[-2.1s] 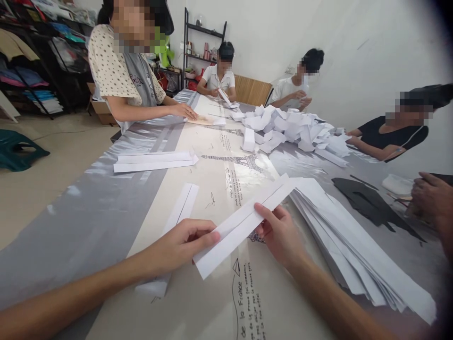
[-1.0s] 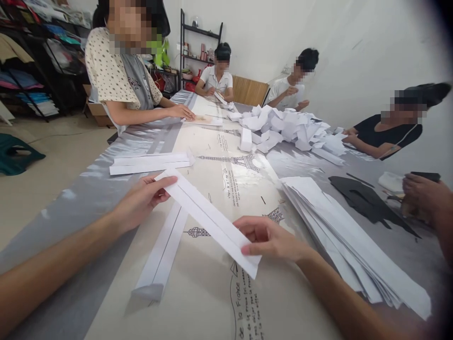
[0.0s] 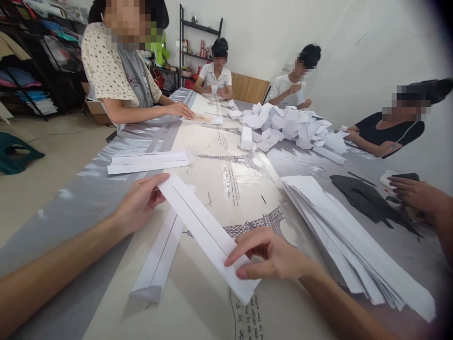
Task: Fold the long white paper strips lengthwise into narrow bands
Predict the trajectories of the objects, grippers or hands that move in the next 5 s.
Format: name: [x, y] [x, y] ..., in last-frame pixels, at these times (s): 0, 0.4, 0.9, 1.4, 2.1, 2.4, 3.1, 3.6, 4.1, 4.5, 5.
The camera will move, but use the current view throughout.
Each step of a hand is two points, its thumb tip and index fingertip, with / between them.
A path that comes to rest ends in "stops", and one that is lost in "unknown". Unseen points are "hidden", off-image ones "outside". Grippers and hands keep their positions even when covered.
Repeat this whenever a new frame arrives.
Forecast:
folded white paper strip: [207, 232] [206, 232] [210, 238] [213, 239] [220, 227] [219, 225] [206, 234] [203, 236] stops
folded white paper strip with curled end: [163, 242] [163, 242] [163, 242] [163, 242] [169, 236] [177, 231] stops
left hand: [173, 177]/[166, 187] [173, 176]/[163, 189] [176, 177]/[156, 197] [165, 174]/[170, 184] [190, 211]/[195, 201] [191, 211]/[193, 195] [192, 211]/[198, 195] [197, 219]/[198, 197] [193, 216]/[200, 195] stops
right hand: [240, 281]/[228, 267] [240, 282]/[230, 274] [245, 293]/[233, 286] [247, 290]/[237, 283] [235, 298]/[211, 253] [237, 251]/[216, 254] [218, 280]/[200, 282] [210, 291]/[195, 286] [204, 295]/[190, 283] [202, 294]/[188, 284] [201, 297]/[186, 273]

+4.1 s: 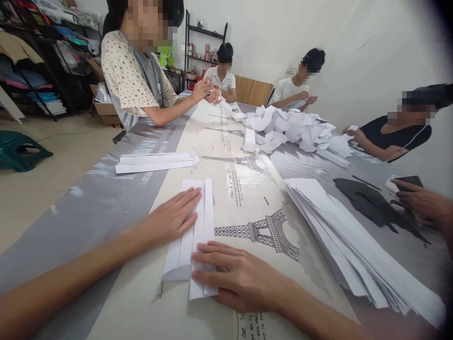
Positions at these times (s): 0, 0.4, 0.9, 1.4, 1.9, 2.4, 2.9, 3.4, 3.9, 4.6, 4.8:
right hand: [208, 291]/[194, 279] [206, 289]/[193, 280] [205, 292]/[191, 269] [207, 291]/[188, 279] [204, 297]/[189, 282] [202, 290]/[191, 284] [203, 282]/[192, 284] [206, 266]/[192, 258] [208, 277]/[198, 275] [210, 274]/[190, 266] [208, 275]/[190, 268]

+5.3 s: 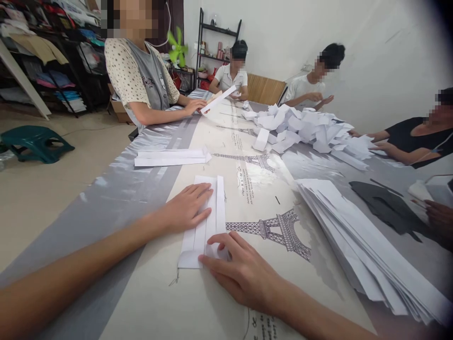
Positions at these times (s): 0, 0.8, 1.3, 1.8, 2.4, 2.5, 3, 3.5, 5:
right hand: [216, 266]/[201, 262] [217, 264]/[199, 259] [211, 275]/[206, 278] [213, 277]/[203, 283] [215, 263]/[211, 258] [215, 263]/[212, 257] [222, 278]/[207, 269] [228, 295]/[209, 271] [224, 279]/[200, 264]

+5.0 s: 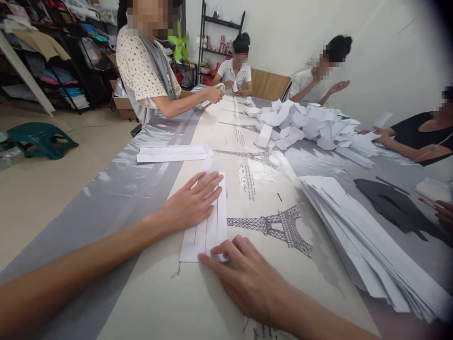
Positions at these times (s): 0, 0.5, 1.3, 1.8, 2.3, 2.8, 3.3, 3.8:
left hand: [212, 203]/[222, 192] [213, 246]/[209, 249] [210, 248]/[209, 249] [218, 253]/[210, 248] [220, 249]/[211, 250] [221, 259]/[220, 261] [219, 265]/[220, 260] [217, 267]/[224, 245]
right hand: [225, 272]/[201, 257] [231, 268]/[208, 252] [230, 252]/[227, 242] [233, 254]/[227, 251] [235, 265]/[221, 268] [238, 272]/[229, 281] [239, 273]/[228, 277] [240, 275]/[230, 277]

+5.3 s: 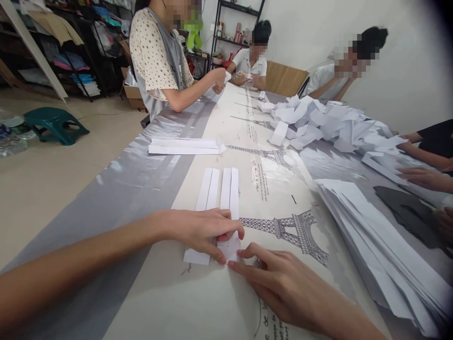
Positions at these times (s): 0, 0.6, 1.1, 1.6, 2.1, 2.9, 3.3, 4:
folded white paper strip: [229, 208] [231, 210] [231, 210] [258, 217] [261, 212] [177, 156] [188, 155] [181, 152]
wide white paper strip: hidden hidden hidden hidden hidden [363, 218] [363, 218] [375, 221]
left hand: [229, 266]/[238, 247] [228, 265]/[237, 247] [222, 257]/[239, 247] [232, 220]/[249, 211] [230, 197]/[234, 200] [187, 165]/[186, 162] [195, 169]/[196, 162] [190, 164]/[190, 158]
right hand: [258, 276]/[231, 267] [256, 272]/[239, 269] [254, 263]/[241, 269] [286, 246]/[277, 247] [299, 243]/[284, 214] [352, 213]/[352, 208] [355, 210]/[355, 207] [398, 204]/[385, 198]

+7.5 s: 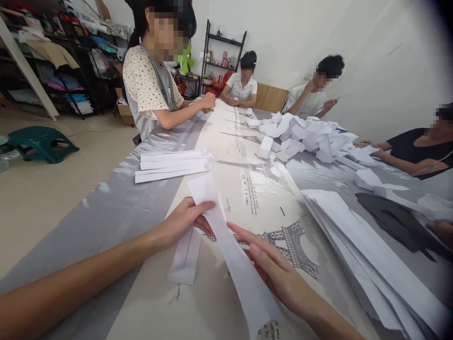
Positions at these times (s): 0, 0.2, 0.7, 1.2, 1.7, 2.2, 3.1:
wide white paper strip: [225, 241] [231, 242] [232, 242] [234, 247] [233, 235] [239, 251] [243, 242]
left hand: [218, 202]/[221, 221] [204, 183]/[230, 207] [217, 200]/[220, 206] [227, 218]/[222, 218] [213, 196]/[212, 199] [212, 234]/[227, 220] [213, 234]/[213, 234]
right hand: [248, 247]/[230, 227] [240, 251]/[234, 219] [241, 243]/[236, 252] [239, 249]/[240, 256] [250, 241]/[254, 263] [251, 248]/[259, 268] [258, 274]/[243, 238]

